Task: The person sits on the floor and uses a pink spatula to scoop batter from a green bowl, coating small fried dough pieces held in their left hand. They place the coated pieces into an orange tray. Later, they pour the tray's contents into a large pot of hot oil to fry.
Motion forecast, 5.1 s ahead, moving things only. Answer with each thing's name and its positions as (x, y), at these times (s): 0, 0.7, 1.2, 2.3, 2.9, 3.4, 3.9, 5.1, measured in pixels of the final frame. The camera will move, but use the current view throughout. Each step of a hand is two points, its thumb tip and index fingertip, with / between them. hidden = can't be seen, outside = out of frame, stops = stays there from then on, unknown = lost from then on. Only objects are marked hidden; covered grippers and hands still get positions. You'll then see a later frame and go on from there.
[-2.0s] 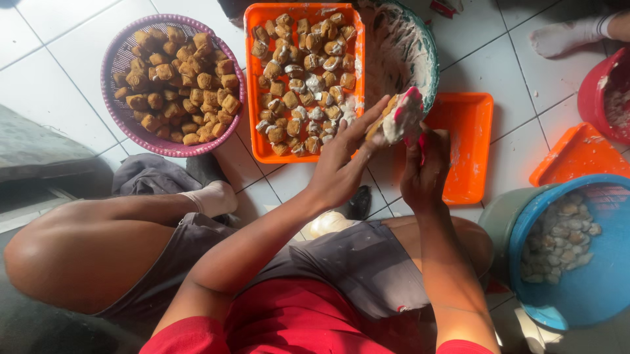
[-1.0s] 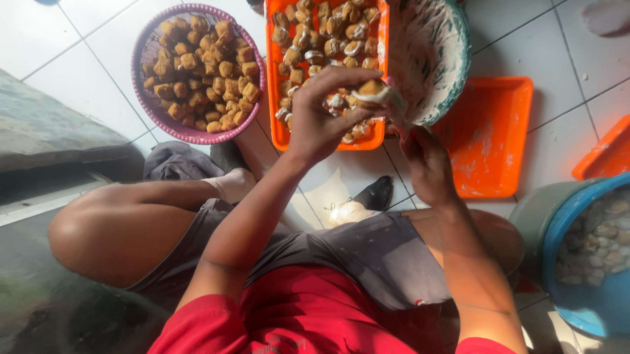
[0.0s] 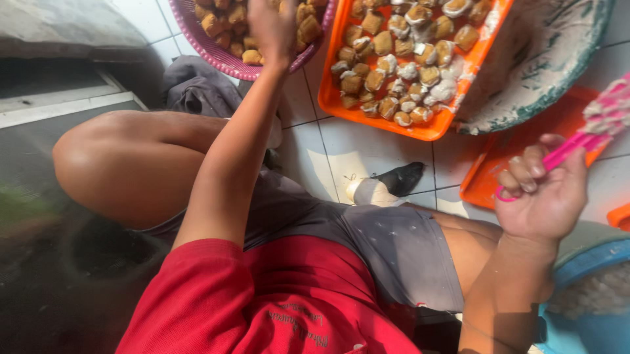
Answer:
pink spatula: (589, 136) (574, 113) (553, 100) (503, 107) (533, 94) (512, 105) (513, 121) (502, 123)
fried dough piece: hidden (253, 3) (472, 130) (497, 62) (488, 68) (491, 98) (478, 84) (461, 85)
left hand: outside (264, 9)/outside (470, 131)/(462, 121) (468, 70)/(495, 46) (471, 86)/(477, 56) (480, 121)/(499, 80) (479, 112)/(485, 72) (450, 98)/(452, 75)
right hand: (582, 155)/(548, 153) (559, 141)/(529, 132) (475, 143)/(494, 128) (504, 138)/(504, 132) (519, 141)/(498, 139) (508, 142)/(506, 122) (516, 149)/(535, 133) (501, 158)/(520, 139)

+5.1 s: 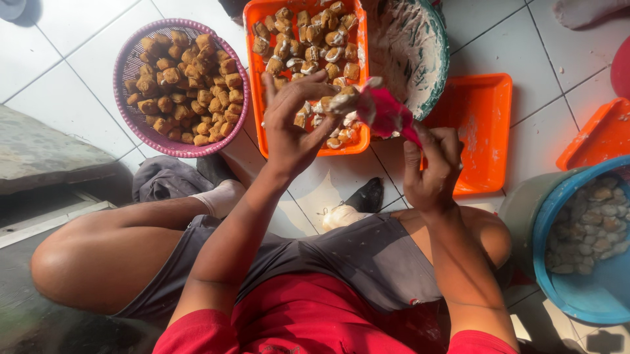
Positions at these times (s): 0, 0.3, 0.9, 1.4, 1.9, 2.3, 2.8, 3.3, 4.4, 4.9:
pink spatula: (394, 116) (361, 125) (438, 85) (440, 72) (409, 71) (402, 58) (435, 8) (424, 46) (408, 87) (424, 95)
fried dough piece: (343, 100) (345, 102) (262, 85) hidden hidden hidden hidden hidden hidden hidden
fried dough piece: hidden hidden hidden hidden hidden hidden (208, 108) (385, 101) (375, 88) (375, 92)
left hand: (340, 112)/(332, 96) (350, 118)/(341, 94) (270, 88)/(261, 84) (223, 111)/(198, 99) (226, 127)/(215, 123) (217, 131)/(215, 121) (214, 106)/(207, 102) (395, 109)/(383, 98) (360, 96)/(370, 86) (376, 119)/(373, 85)
right hand: (407, 142)/(413, 123) (377, 153)/(370, 139) (439, 123)/(421, 114) (439, 90)/(435, 82) (404, 82)/(404, 80) (404, 61)/(401, 56) (435, 26)/(433, 28) (396, 106)/(404, 107) (433, 112)/(427, 114) (443, 116)/(453, 102)

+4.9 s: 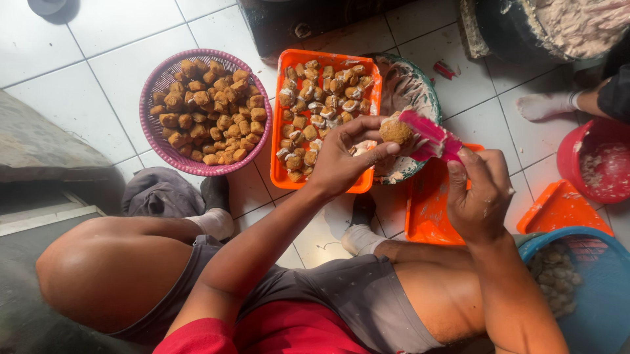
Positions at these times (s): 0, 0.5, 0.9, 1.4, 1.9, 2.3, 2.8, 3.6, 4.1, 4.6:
pink spatula: (436, 141) (503, 130) (501, 158) (496, 199) (476, 140) (463, 130) (485, 145) (436, 141) (444, 140) (434, 137)
fried dough piece: (396, 130) (328, 119) hidden hidden hidden hidden hidden hidden hidden hidden
fried dough piece: hidden hidden hidden hidden (215, 108) (415, 181) (424, 178) (408, 148) (407, 148) (392, 130)
left hand: (393, 153)/(394, 124) (334, 128)/(330, 113) (339, 125)/(335, 103) (217, 128)/(209, 119) (225, 118)/(208, 102) (416, 191)/(407, 180) (403, 175)/(401, 175) (412, 168)/(412, 138) (406, 182)/(411, 128) (398, 150)/(390, 122)
right hand: (451, 160)/(460, 150) (503, 161)/(464, 164) (513, 184)/(477, 186) (499, 183)/(486, 179) (476, 169)/(458, 184) (419, 182)/(432, 173) (431, 187)/(441, 174) (445, 173)/(427, 177) (447, 167)/(445, 159) (438, 159)/(446, 150)

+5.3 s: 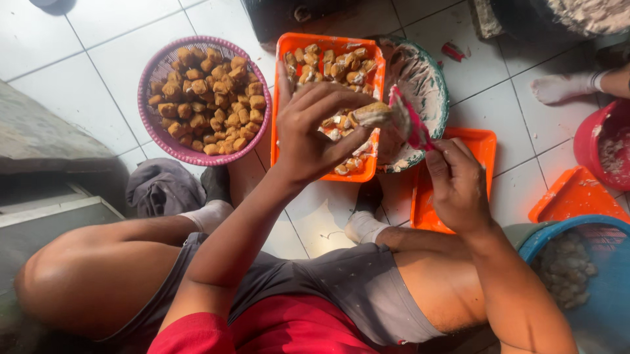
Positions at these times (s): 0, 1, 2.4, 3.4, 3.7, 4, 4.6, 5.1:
pink spatula: (411, 126) (491, 93) (453, 54) (432, 142) (429, 137) (441, 134) (416, 155) (413, 159)
fried dough piece: hidden hidden (237, 99) (394, 128) (408, 135) (402, 147) (383, 110) (385, 125)
left hand: (369, 122)/(366, 104) (228, 115)/(214, 104) (241, 100)/(238, 91) (402, 143)/(398, 125) (396, 163)/(408, 122) (389, 166)/(408, 124) (373, 124)/(379, 97) (382, 141)/(381, 118)
right hand: (427, 151)/(425, 146) (492, 106)/(489, 102) (461, 68)/(454, 78) (444, 168)/(422, 168) (435, 164)/(426, 160) (447, 158)/(456, 151) (440, 172)/(450, 163) (426, 179)/(427, 171)

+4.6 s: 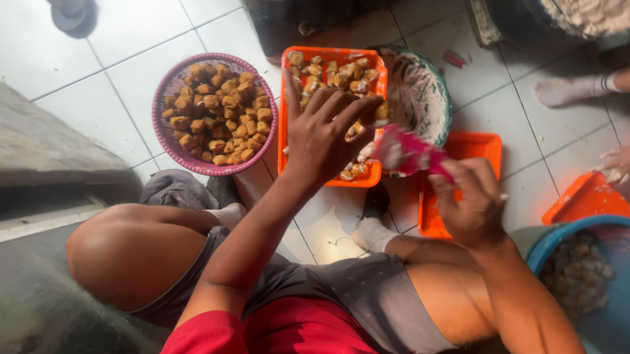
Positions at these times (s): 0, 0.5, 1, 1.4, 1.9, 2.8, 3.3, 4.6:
pink spatula: (413, 155) (410, 159) (456, 124) (444, 110) (407, 124) (455, 58) (445, 100) (427, 120)
fried dough piece: (379, 111) (380, 124) (311, 117) hidden hidden hidden hidden hidden
fried dough piece: hidden hidden hidden hidden hidden (240, 99) (412, 135) (385, 108)
left hand: (370, 124)/(375, 98) (378, 139)/(376, 117) (315, 121)/(311, 114) (244, 101)/(235, 94) (241, 133)/(234, 134) (237, 95)/(232, 87) (403, 141)/(414, 122) (389, 129)/(389, 90)
right hand: (436, 172)/(446, 162) (423, 178)/(424, 171) (465, 150)/(443, 154) (455, 131)/(452, 131) (407, 134)/(404, 132) (456, 70)/(453, 77) (409, 154)/(420, 141) (437, 142)/(449, 133)

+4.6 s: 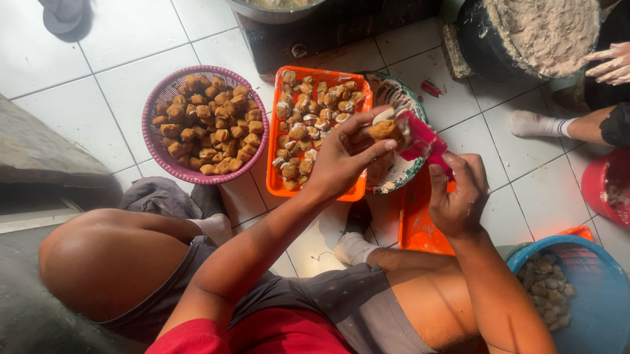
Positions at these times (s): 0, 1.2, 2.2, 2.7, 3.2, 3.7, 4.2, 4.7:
pink spatula: (423, 142) (440, 141) (401, 141) (409, 124) (458, 102) (462, 126) (431, 151) (434, 144)
fried dough piece: (386, 128) (306, 131) hidden hidden hidden hidden hidden hidden
fried dough piece: hidden hidden hidden hidden (298, 119) (416, 164) (407, 152) (409, 138)
left hand: (389, 147)/(390, 112) (313, 132)/(313, 131) (229, 155)/(215, 151) (213, 156)/(207, 150) (309, 120)/(304, 117) (415, 170)/(418, 164) (416, 156)/(408, 152) (389, 154)/(417, 116)
right hand: (433, 162)/(444, 155) (452, 165)/(428, 172) (399, 151)/(395, 149) (411, 130)/(406, 131) (448, 129)/(449, 136) (434, 168)/(430, 168) (435, 180)/(417, 181) (445, 172)/(450, 166)

